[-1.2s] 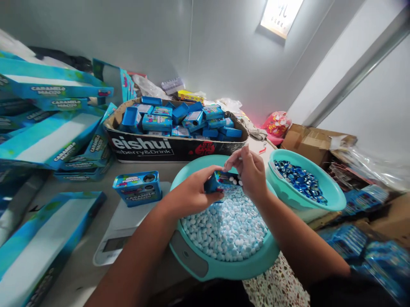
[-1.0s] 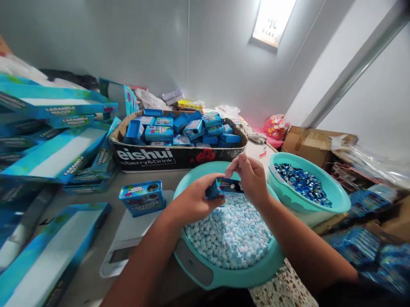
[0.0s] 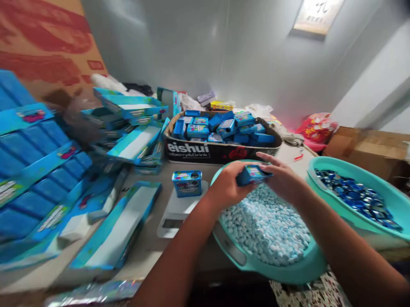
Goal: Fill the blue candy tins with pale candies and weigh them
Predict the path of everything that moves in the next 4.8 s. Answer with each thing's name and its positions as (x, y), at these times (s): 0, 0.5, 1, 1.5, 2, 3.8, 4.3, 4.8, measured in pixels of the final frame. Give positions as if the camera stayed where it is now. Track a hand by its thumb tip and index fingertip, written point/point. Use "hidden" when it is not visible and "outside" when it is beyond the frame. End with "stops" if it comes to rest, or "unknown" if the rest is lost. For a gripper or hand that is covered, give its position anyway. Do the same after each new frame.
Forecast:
blue candy tin: (252, 175) (255, 170) (252, 172) (253, 180) (262, 175) stops
blue candy tin: (188, 183) (188, 183) (188, 183) (207, 165) (238, 168) (189, 184) stops
left hand: (257, 187)/(258, 166) (253, 180)/(243, 160) (188, 188)/(172, 168) (209, 173)/(203, 156) (234, 179)/(248, 176) (154, 164)/(163, 159) (133, 162)/(154, 160) (192, 186)/(185, 167)
right hand: (259, 166)/(255, 155) (254, 173)/(254, 157) (252, 172)/(258, 153) (258, 167)/(254, 160) (254, 159)/(246, 170) (239, 206)/(234, 199) (240, 203)/(239, 202) (240, 193)/(239, 190)

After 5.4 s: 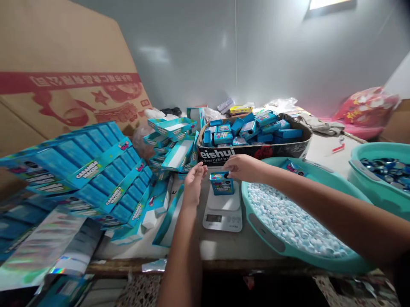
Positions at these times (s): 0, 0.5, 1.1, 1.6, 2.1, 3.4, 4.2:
left hand: (201, 166)/(203, 163) (190, 165)/(196, 166) (189, 165)/(197, 165) (191, 167)/(198, 166) (191, 167)/(197, 166) (196, 167)/(200, 167) (200, 168)/(202, 168)
right hand: (229, 175)/(222, 171) (258, 196)/(256, 194) (249, 178)/(251, 180) (225, 175)/(224, 174) (237, 176)/(231, 174) (250, 178)/(247, 173) (260, 198)/(257, 194)

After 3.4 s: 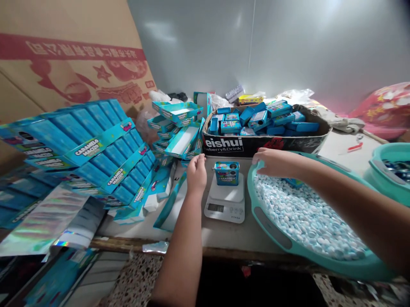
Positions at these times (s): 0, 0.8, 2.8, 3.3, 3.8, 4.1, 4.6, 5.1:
blue candy tin: (227, 173) (227, 173) (227, 173) (227, 173) (229, 166) (242, 169) (240, 168) (236, 165)
left hand: (201, 154)/(205, 155) (206, 156)/(207, 157) (198, 153)/(202, 152) (202, 154)/(206, 152) (231, 172)/(226, 160) (235, 177)/(246, 167) (236, 175)/(249, 168) (233, 173)/(245, 164)
right hand: (258, 170)/(255, 165) (267, 193)/(263, 188) (278, 199)/(267, 185) unknown

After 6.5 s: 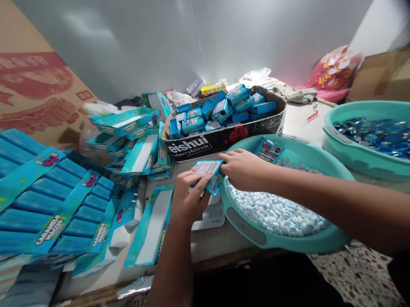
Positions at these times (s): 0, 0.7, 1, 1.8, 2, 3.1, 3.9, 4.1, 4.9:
blue candy tin: (209, 176) (202, 170) (186, 173) (192, 180) (192, 180) (153, 183) (172, 184) (171, 185) (165, 183)
left hand: (207, 185)/(214, 173) (202, 178)/(197, 164) (193, 176)/(182, 167) (146, 169)/(154, 171) (144, 170)/(153, 172) (162, 182)/(151, 180) (177, 187)/(169, 185) (177, 188)/(171, 184) (161, 175)/(160, 191)
right hand: (228, 176)/(226, 175) (228, 165)/(227, 165) (230, 166)/(229, 164) (247, 188)/(245, 187) (249, 188)/(249, 188) (250, 187)/(246, 193) (247, 189)/(246, 192) (247, 186)/(248, 190) (264, 155)/(265, 142)

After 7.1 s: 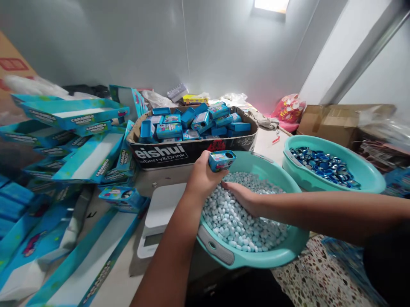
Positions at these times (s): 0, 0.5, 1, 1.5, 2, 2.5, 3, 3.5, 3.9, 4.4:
blue candy tin: (222, 161) (215, 158) (220, 163) (223, 168) (233, 178) (233, 180) (232, 180) (233, 180) (233, 176) (231, 168)
handful of pale candies: hidden (229, 186) (248, 164) (253, 160) (255, 157) (250, 157) (249, 161) (247, 163) (249, 161) (248, 159)
left hand: (228, 171)/(218, 161) (224, 164)/(212, 156) (228, 172)/(218, 161) (228, 179)/(222, 166) (232, 191)/(230, 178) (236, 194)/(231, 181) (236, 194)/(230, 181) (236, 194)/(230, 181) (236, 188)/(231, 176) (234, 181)/(229, 167)
right hand: (220, 182)/(215, 191) (223, 172)/(215, 180) (242, 150)/(240, 155) (246, 147)/(245, 150) (254, 144)/(250, 145) (251, 144)/(248, 147) (251, 145)/(249, 150) (249, 145)/(246, 150) (253, 143)/(247, 146) (255, 141)/(250, 144)

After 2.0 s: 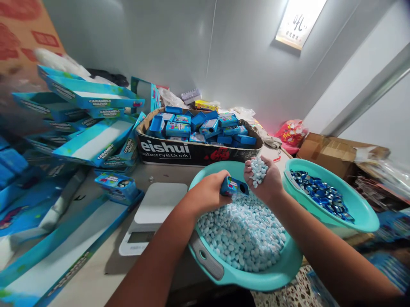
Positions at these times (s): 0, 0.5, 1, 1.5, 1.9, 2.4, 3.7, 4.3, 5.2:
blue candy tin: (234, 188) (233, 190) (232, 189) (233, 190) (235, 185) (234, 177) (187, 154) (169, 186) (169, 186)
handful of pale candies: (258, 171) (253, 170) (252, 174) (249, 175) (252, 174) (251, 172) hidden hidden hidden
left hand: (230, 200)/(231, 188) (233, 204)/(231, 190) (234, 205)/(230, 190) (233, 204)/(229, 190) (235, 198)/(233, 185) (234, 191)/(232, 176) (200, 162)/(184, 145) (155, 169)/(153, 150) (138, 157)/(135, 147)
right hand: (258, 158)/(255, 158) (256, 157)/(253, 160) (256, 158)/(253, 163) (255, 158)/(251, 163) (259, 157)/(253, 159) (261, 156)/(256, 158) (215, 202)/(215, 191) (214, 206)/(216, 196) (215, 192)/(219, 191)

